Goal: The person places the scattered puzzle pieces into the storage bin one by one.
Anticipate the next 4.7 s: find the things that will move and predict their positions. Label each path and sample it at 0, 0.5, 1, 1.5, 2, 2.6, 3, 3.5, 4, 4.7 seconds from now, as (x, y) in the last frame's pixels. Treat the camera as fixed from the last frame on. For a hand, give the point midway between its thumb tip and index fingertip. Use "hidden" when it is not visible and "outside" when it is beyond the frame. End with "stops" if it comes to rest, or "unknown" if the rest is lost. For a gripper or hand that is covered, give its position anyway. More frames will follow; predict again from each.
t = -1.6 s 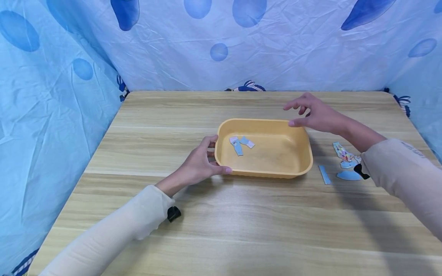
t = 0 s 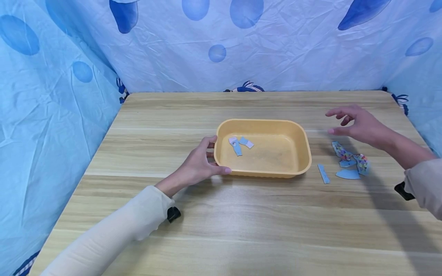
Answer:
colorful notched puzzle piece: (362, 163) (362, 163) (362, 163) (362, 163) (362, 163) (362, 163) (362, 162) (361, 163) (365, 160) (368, 148)
right hand: (325, 121) (336, 126) (351, 135) (359, 144) (361, 157) (361, 163) (361, 164) (362, 165) (366, 161) (367, 148)

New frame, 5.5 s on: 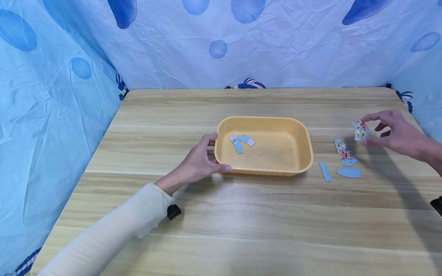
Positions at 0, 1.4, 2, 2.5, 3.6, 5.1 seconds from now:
colorful notched puzzle piece: (360, 130) (318, 122) (301, 121) (289, 122) (265, 132) (259, 141)
right hand: (359, 131) (319, 123) (301, 121) (288, 122) (264, 129) (306, 119)

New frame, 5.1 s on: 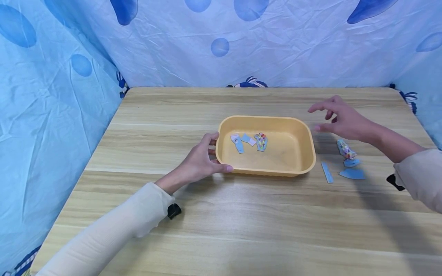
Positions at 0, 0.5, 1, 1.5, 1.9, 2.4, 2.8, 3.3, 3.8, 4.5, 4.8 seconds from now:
right hand: (309, 119) (328, 121) (343, 135) (349, 147) (348, 150) (345, 148) (344, 148) (346, 148) (347, 147) (348, 148) (349, 145)

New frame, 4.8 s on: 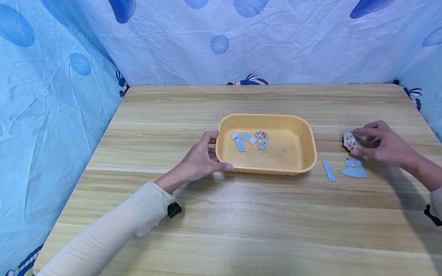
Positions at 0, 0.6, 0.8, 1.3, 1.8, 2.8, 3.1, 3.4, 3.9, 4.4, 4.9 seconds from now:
colorful elongated puzzle piece: (350, 142) (349, 130) (346, 127) (333, 115) (319, 112) (287, 124) (282, 127) (275, 141) stops
right hand: (351, 142) (351, 131) (348, 127) (335, 117) (320, 114) (286, 124) (281, 127) (279, 130) (282, 129) (296, 125) (314, 126)

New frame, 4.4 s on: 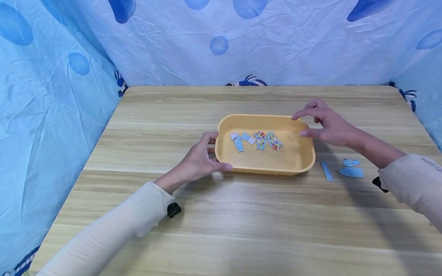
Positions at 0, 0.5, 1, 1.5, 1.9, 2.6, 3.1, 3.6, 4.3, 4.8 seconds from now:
small blue puzzle piece: (351, 163) (351, 163) (351, 163) (351, 163) (351, 163) (351, 163) (346, 161) (346, 159) (347, 150) (347, 137)
right hand: (295, 126) (312, 126) (328, 134) (343, 143) (352, 152) (352, 160) (347, 160) (351, 162) (353, 154) (354, 139)

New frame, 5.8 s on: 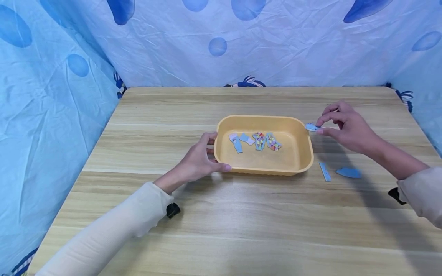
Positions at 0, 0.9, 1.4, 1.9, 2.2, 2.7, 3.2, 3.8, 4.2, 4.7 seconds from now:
small blue puzzle piece: (312, 127) (286, 133) (281, 141) stops
right hand: (317, 130) (288, 135) (287, 134) (290, 132) (297, 131) (306, 131) (320, 134) (341, 145) (348, 158) (351, 170)

